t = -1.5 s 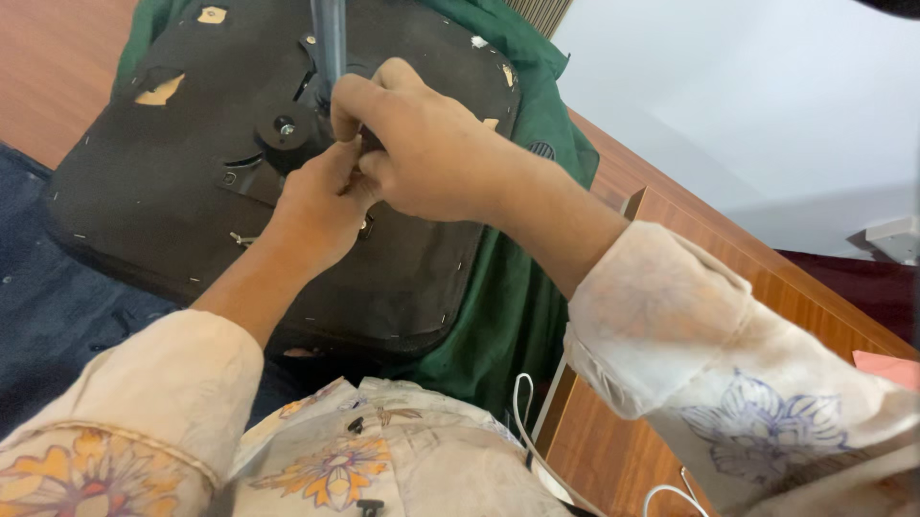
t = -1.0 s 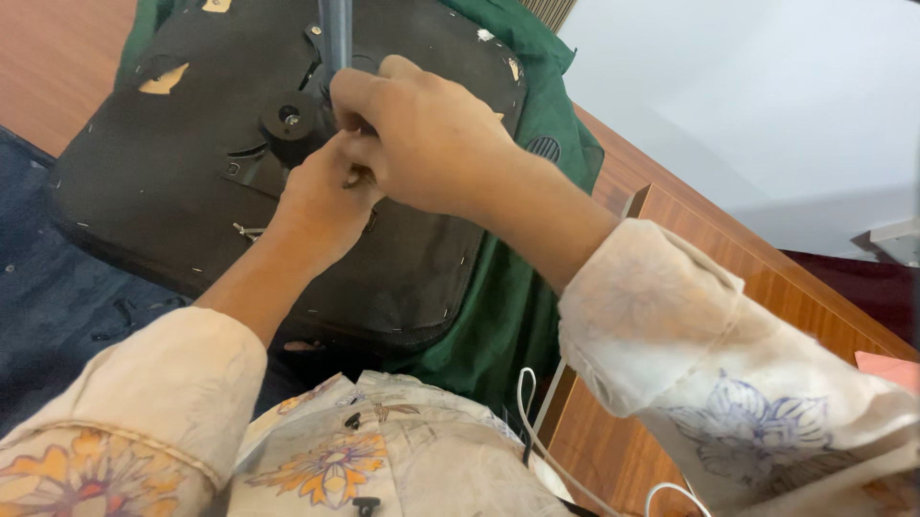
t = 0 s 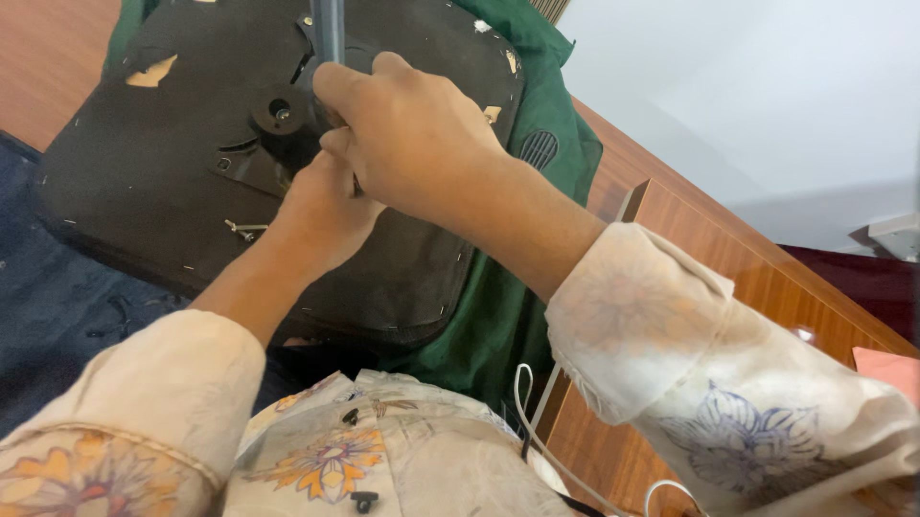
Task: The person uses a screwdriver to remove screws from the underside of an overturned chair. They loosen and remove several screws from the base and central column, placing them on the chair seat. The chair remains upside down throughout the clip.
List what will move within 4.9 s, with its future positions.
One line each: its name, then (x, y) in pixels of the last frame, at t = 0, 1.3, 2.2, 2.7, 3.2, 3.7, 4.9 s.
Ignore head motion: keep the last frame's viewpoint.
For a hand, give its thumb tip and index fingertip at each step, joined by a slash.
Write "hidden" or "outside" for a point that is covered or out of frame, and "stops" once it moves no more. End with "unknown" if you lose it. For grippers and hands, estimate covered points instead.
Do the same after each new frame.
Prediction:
left hand: (389, 181)/(373, 171) (381, 168)/(373, 138) (397, 180)/(377, 165) (396, 179)/(370, 171) (375, 175)/(364, 167) (383, 178)/(366, 145) (393, 175)/(377, 148)
right hand: (338, 142)/(347, 104) (350, 140)/(351, 103) (358, 142)/(411, 122) (349, 138)/(382, 116) (334, 121)/(355, 103) (350, 138)/(349, 99) (384, 164)/(371, 148)

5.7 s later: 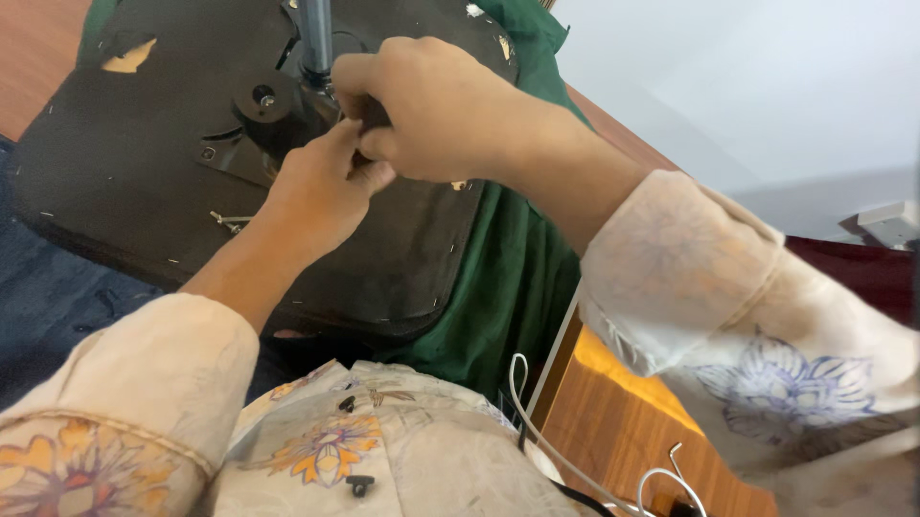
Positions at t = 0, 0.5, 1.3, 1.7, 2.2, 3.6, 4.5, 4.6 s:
left hand: (393, 163)/(370, 148) (388, 171)/(367, 122) (380, 163)/(366, 144) (376, 165)/(359, 156) (384, 157)/(362, 144) (385, 177)/(378, 174) (385, 170)/(369, 157) (385, 176)/(376, 169)
right hand: (382, 143)/(374, 116) (364, 165)/(371, 106) (387, 160)/(362, 112) (340, 133)/(374, 105) (348, 110)/(362, 94) (350, 141)/(375, 116) (368, 154)/(355, 120) (351, 143)/(360, 109)

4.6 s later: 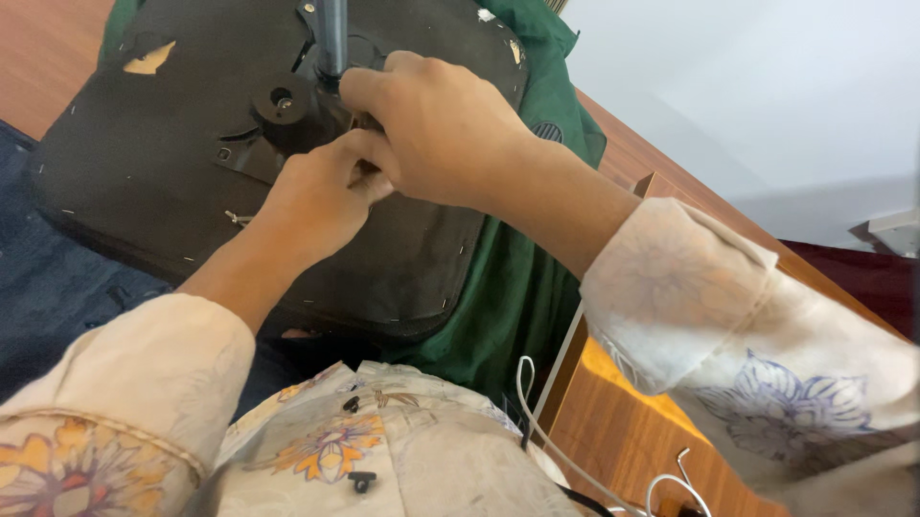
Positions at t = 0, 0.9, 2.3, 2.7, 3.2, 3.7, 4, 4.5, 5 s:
left hand: (392, 178)/(382, 171) (407, 175)/(375, 165) (391, 168)/(380, 159) (397, 173)/(373, 157) (378, 167)/(368, 158) (382, 171)/(359, 167) (376, 169)/(359, 160) (384, 173)/(368, 155) (379, 164)/(359, 160)
right hand: (359, 144)/(368, 110) (397, 178)/(370, 130) (357, 140)/(365, 106) (367, 133)/(365, 109) (359, 149)/(352, 112) (360, 152)/(346, 116) (348, 134)/(359, 101) (351, 141)/(347, 107) (368, 152)/(354, 118)

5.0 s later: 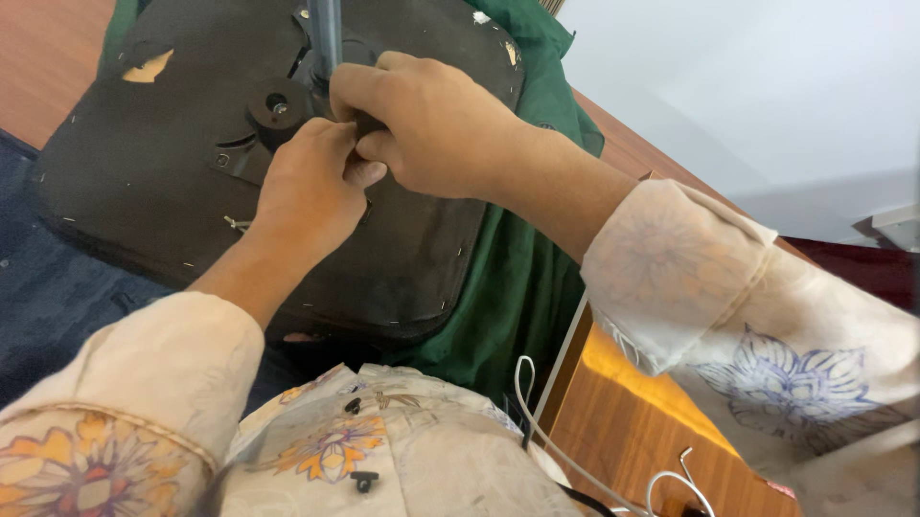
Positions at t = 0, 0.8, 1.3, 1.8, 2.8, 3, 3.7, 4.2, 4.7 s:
left hand: (379, 162)/(360, 158) (383, 157)/(371, 146) (374, 160)/(367, 142) (378, 175)/(358, 133) (377, 199)/(356, 137) (370, 198)/(351, 152) (353, 275)/(350, 245) (332, 266)/(329, 236) (339, 273)/(335, 244)
right hand: (367, 150)/(353, 115) (370, 152)/(366, 118) (370, 162)/(354, 104) (358, 143)/(355, 107) (347, 126)/(342, 91) (347, 131)/(335, 101) (362, 138)/(339, 105) (346, 132)/(315, 98) (351, 130)/(336, 84)

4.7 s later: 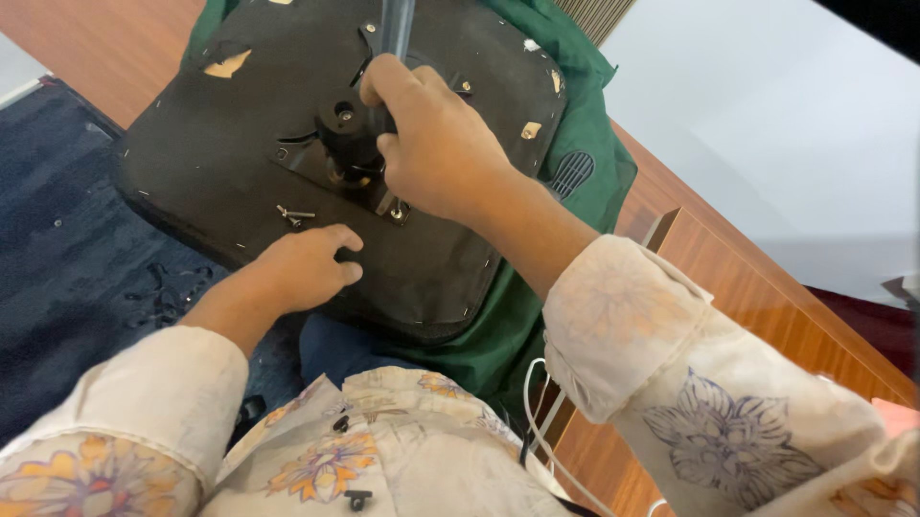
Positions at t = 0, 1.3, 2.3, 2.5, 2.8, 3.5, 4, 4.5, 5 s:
black-handled screwdriver: (381, 144) hidden (366, 127) (367, 127) (372, 155) (376, 129) (376, 136) (375, 143) (375, 150)
left hand: (356, 272)/(355, 243) (391, 180)/(375, 153) (370, 156)/(367, 160) (371, 158)/(374, 156) (386, 164)/(376, 157) (382, 173)/(383, 174) (377, 183)/(377, 160) (378, 187)/(377, 174) (390, 185)/(389, 165)
right hand: (381, 138)/(371, 92) (371, 151)/(355, 104) (354, 146)/(359, 90) (353, 147)/(355, 85) (375, 167)/(350, 132) (368, 155)/(368, 101) (366, 176)/(344, 118) (348, 149)/(367, 106) (375, 175)/(358, 134)

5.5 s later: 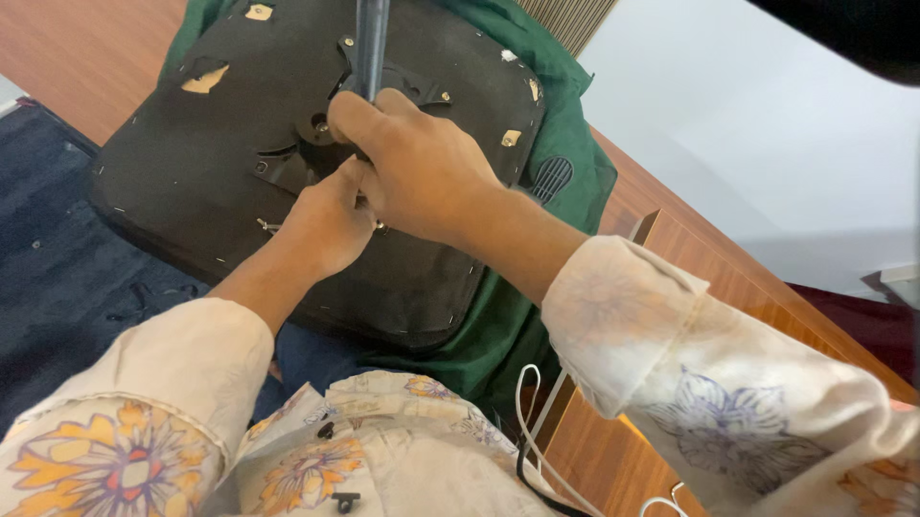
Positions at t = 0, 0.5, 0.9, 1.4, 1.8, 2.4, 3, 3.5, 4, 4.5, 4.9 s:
black-handled screwdriver: (364, 151) (359, 146) (383, 149) (392, 136) (409, 160) (440, 256) (417, 275) (421, 278) (476, 241) (472, 247) (431, 264)
black office chair: (339, 154) (339, 154) (339, 154) (339, 154) (339, 154) (339, 154) (339, 142) (349, 138) (378, 120) (360, 118) (361, 138)
long silver screw: (273, 227) (273, 227) (273, 227) (273, 227) (273, 227) (273, 227) hidden hidden (253, 222) (280, 252) hidden
long silver screw: (264, 225) (264, 225) (264, 225) (264, 225) (264, 225) (264, 225) hidden hidden (293, 266) hidden hidden
left hand: (367, 203)/(367, 184) (375, 204)/(368, 197) (387, 210)/(384, 174) (387, 213)/(379, 168) (262, 214)/(260, 190) (281, 253)/(279, 194) (279, 239)/(278, 229) (274, 241)/(269, 226) (262, 239)/(260, 221) (305, 258)/(288, 252) (327, 279)/(312, 287)
right hand: (351, 172)/(341, 129) (343, 164)/(372, 117) (374, 166)/(387, 121) (374, 147)/(406, 112) (394, 136)/(436, 109) (471, 277)/(491, 278) (414, 337)/(441, 288) (430, 338)/(446, 286) (481, 293)/(500, 248) (468, 293)/(496, 264) (422, 302)/(441, 287)

